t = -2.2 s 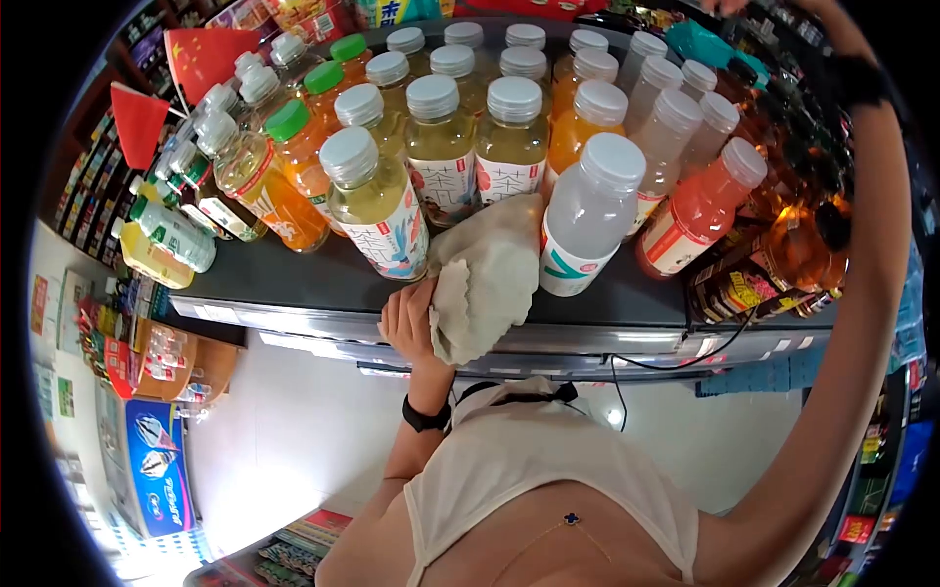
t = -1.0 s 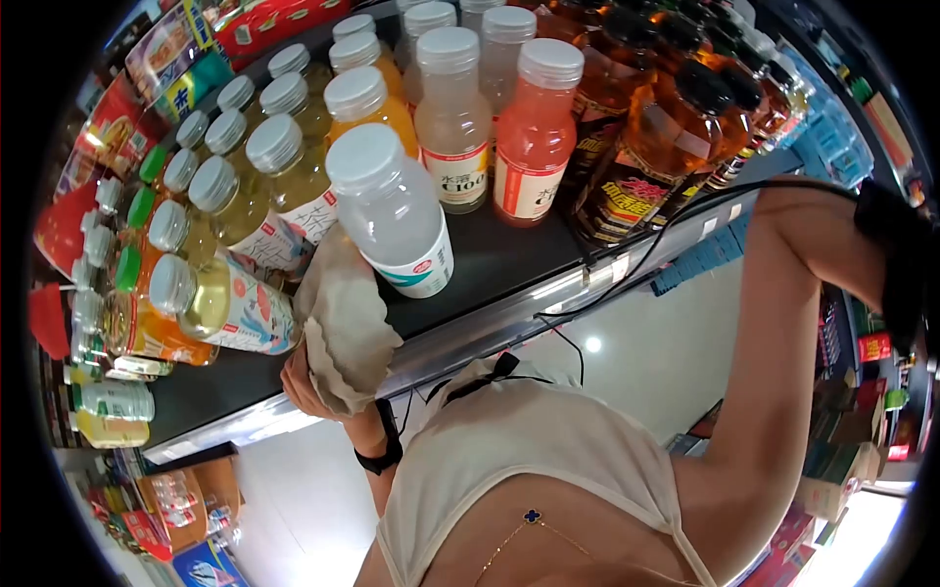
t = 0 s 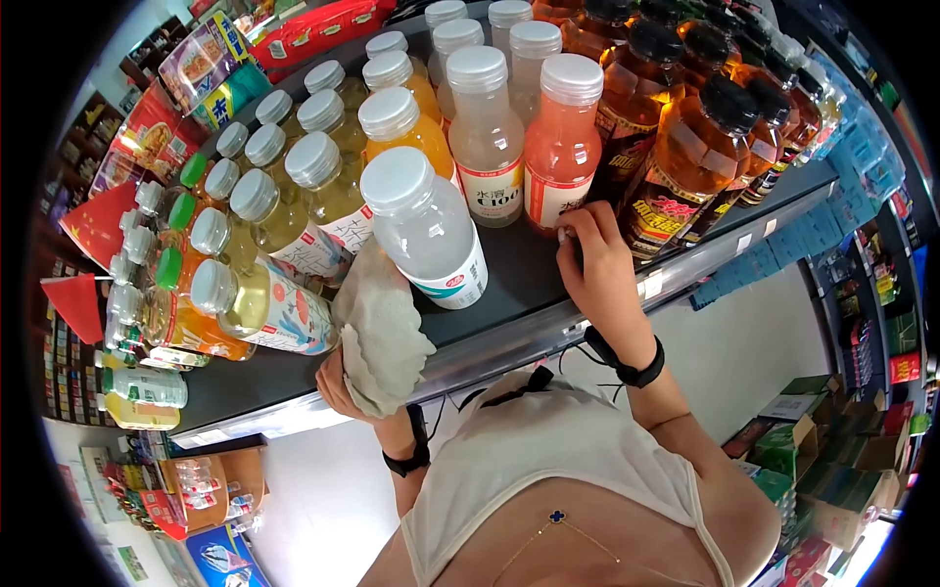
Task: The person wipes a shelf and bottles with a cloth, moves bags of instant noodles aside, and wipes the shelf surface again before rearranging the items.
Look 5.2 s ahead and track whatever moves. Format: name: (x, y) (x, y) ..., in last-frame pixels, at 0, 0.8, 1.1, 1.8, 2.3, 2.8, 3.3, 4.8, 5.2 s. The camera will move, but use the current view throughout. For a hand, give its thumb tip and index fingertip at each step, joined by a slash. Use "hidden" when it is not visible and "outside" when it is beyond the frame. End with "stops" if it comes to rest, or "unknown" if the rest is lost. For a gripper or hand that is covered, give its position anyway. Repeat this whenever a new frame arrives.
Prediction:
off-white cleaning cloth: (380, 332) (366, 359) (456, 407) (544, 338) (339, 408) (242, 465) (305, 419) (248, 409) (268, 407)
left hand: (383, 342)/(343, 340) (372, 365)/(339, 363) (449, 415)/(406, 407) (526, 379)/(543, 358) (340, 444)/(331, 423) (242, 468)/(233, 458) (299, 434)/(297, 421) (251, 423)/(226, 395) (272, 421)/(263, 415)
right hand: (567, 241)/(567, 223) (564, 298)/(570, 273) (521, 426)/(517, 406) (583, 380)/(574, 371) (397, 428)/(365, 425) (267, 470)/(237, 458) (328, 435)/(315, 418) (266, 418)/(242, 400) (292, 442)/(272, 432)

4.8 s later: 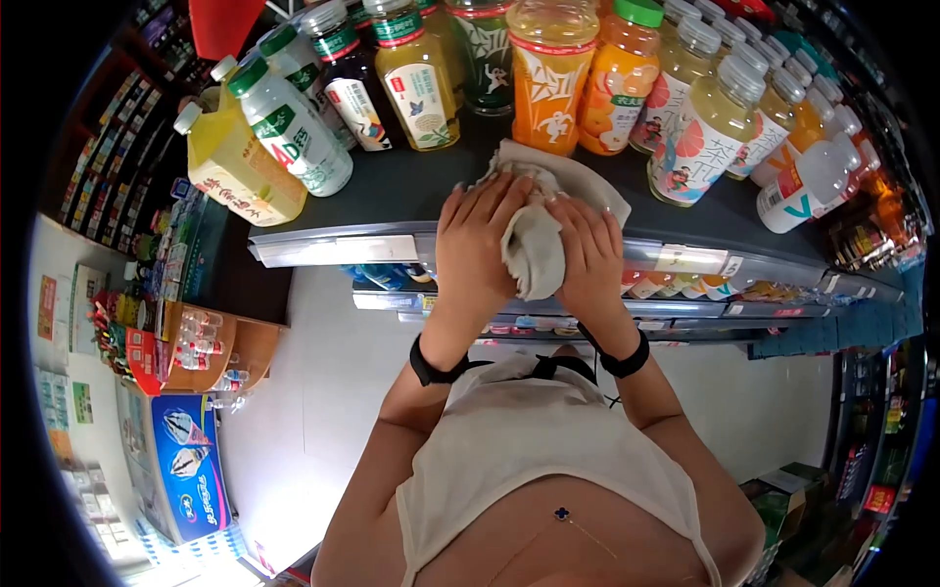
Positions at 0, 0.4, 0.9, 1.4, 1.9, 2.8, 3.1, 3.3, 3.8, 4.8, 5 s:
off-white cleaning cloth: (546, 217) (538, 235) (521, 306) (556, 309) (575, 304) (703, 297) (770, 299) (801, 302) (820, 318) (868, 335) (866, 359)
left hand: (528, 239)/(529, 182) (515, 258)/(520, 242) (497, 302)/(501, 285) (452, 293)/(470, 269) (528, 330)/(529, 286) (668, 320)/(677, 295) (753, 323)/(753, 291) (791, 328)/(793, 297) (804, 335)/(810, 300) (868, 333)/(874, 328) (863, 345)/(868, 344)
right hand: (554, 242)/(549, 202) (553, 292)/(541, 266) (554, 324)/(539, 300) (624, 281)/(607, 278) (616, 327)/(610, 298) (747, 308)/(751, 295) (789, 310)/(798, 292) (808, 317)/(818, 301) (836, 332)/(841, 323) (861, 342)/(868, 336) (865, 369)/(869, 366)

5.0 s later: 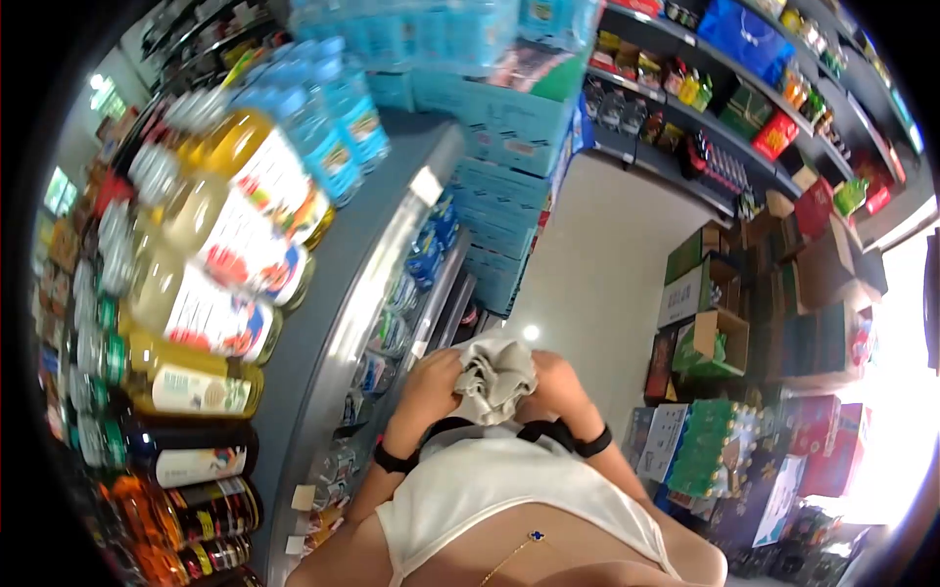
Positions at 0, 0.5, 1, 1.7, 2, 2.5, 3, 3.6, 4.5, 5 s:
off-white cleaning cloth: (493, 379) (607, 195) (564, 194) (605, 192) (614, 227) (627, 348) (592, 448) (524, 586) outside outside
left hand: (459, 387)/(465, 365) (606, 222)/(600, 209) (538, 222)/(534, 212) (608, 202)/(589, 200) (630, 230)/(622, 235) (634, 360)/(634, 363) (596, 439)/(599, 441) outside unknown
right hand: (516, 382)/(517, 367) (617, 206)/(621, 174) (574, 168)/(570, 158) (596, 172)/(588, 174) (603, 214)/(598, 220) (612, 341)/(601, 364) (589, 448)/(587, 473) (520, 586)/outside outside outside

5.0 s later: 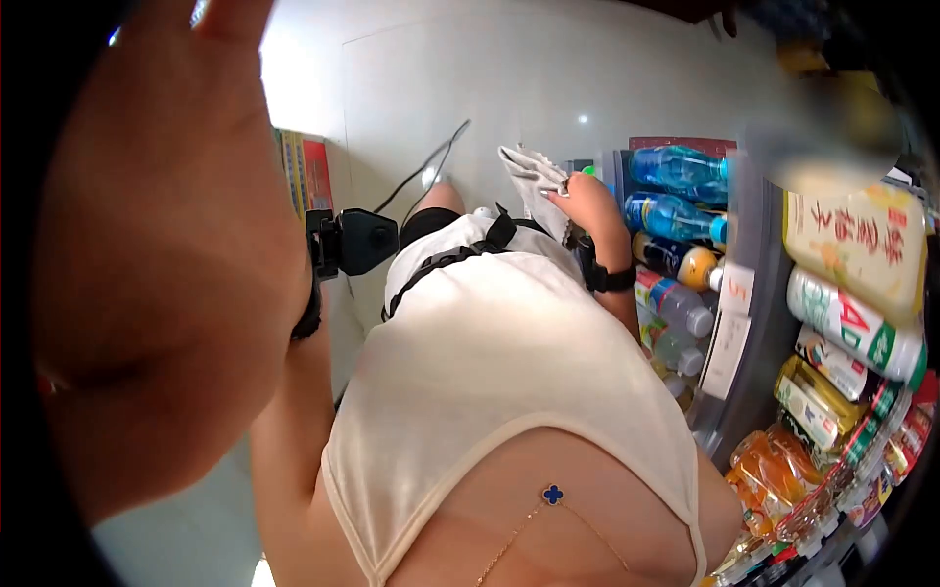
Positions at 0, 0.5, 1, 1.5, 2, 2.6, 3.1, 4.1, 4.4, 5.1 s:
off-white cleaning cloth: (535, 183) (591, 48) (683, 74) (766, 68) (833, 100) (857, 194) (864, 258) (830, 395) (800, 423) (727, 416)
right hand: (547, 197)/(567, 196) (595, 74)/(611, 88) (677, 75)/(677, 96) (767, 70)/(769, 84) (818, 89)/(816, 94) (854, 199)/(852, 199) (864, 262)/(862, 264) (813, 389)/(808, 399) (790, 406)/(784, 414) (694, 405)/(683, 404)

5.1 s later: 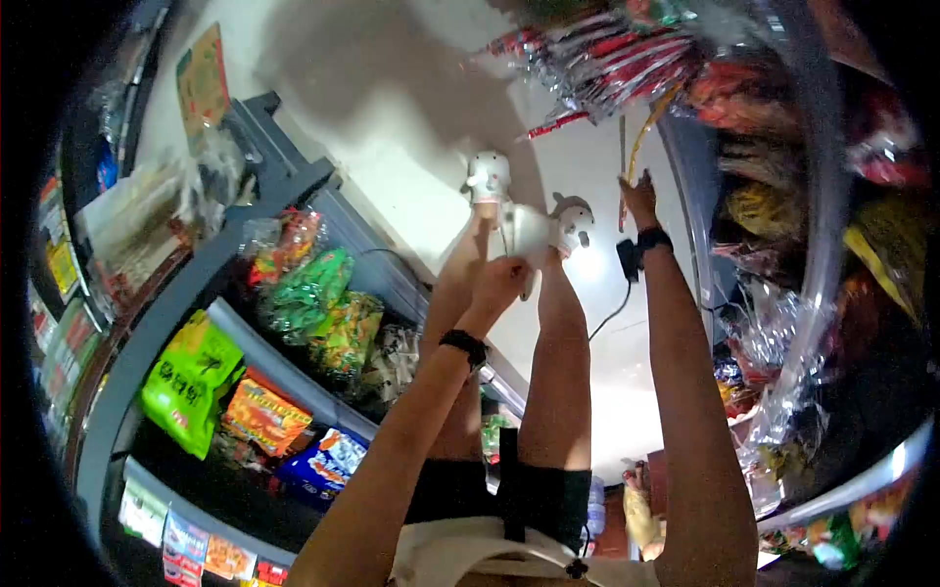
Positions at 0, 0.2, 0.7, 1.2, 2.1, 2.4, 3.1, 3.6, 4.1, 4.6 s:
off-white cleaning cloth: (524, 238) (512, 193) (509, 204) (539, 206) (537, 177) (543, 179) (532, 195) (588, 330) outside outside
long yellow snack stick: (636, 147) (638, 147) (607, 138) (602, 103) (606, 57) (636, 64) (625, 49) (625, 49) hidden hidden
left hand: (527, 270)/(528, 271) (549, 232)/(553, 227) (523, 225)/(524, 232) (541, 225)/(541, 230) (546, 199)/(544, 206) (557, 197)/(553, 205) (542, 222)/(543, 226) (540, 375)/(541, 367) outside unknown
right hand: (611, 179)/(644, 169) (613, 154)/(642, 156) (611, 114)/(601, 119) (644, 52)/(632, 58) (711, 26)/(711, 28) (716, 31)/(719, 28) (513, 255)/(511, 232) (564, 369)/(597, 333) outside outside

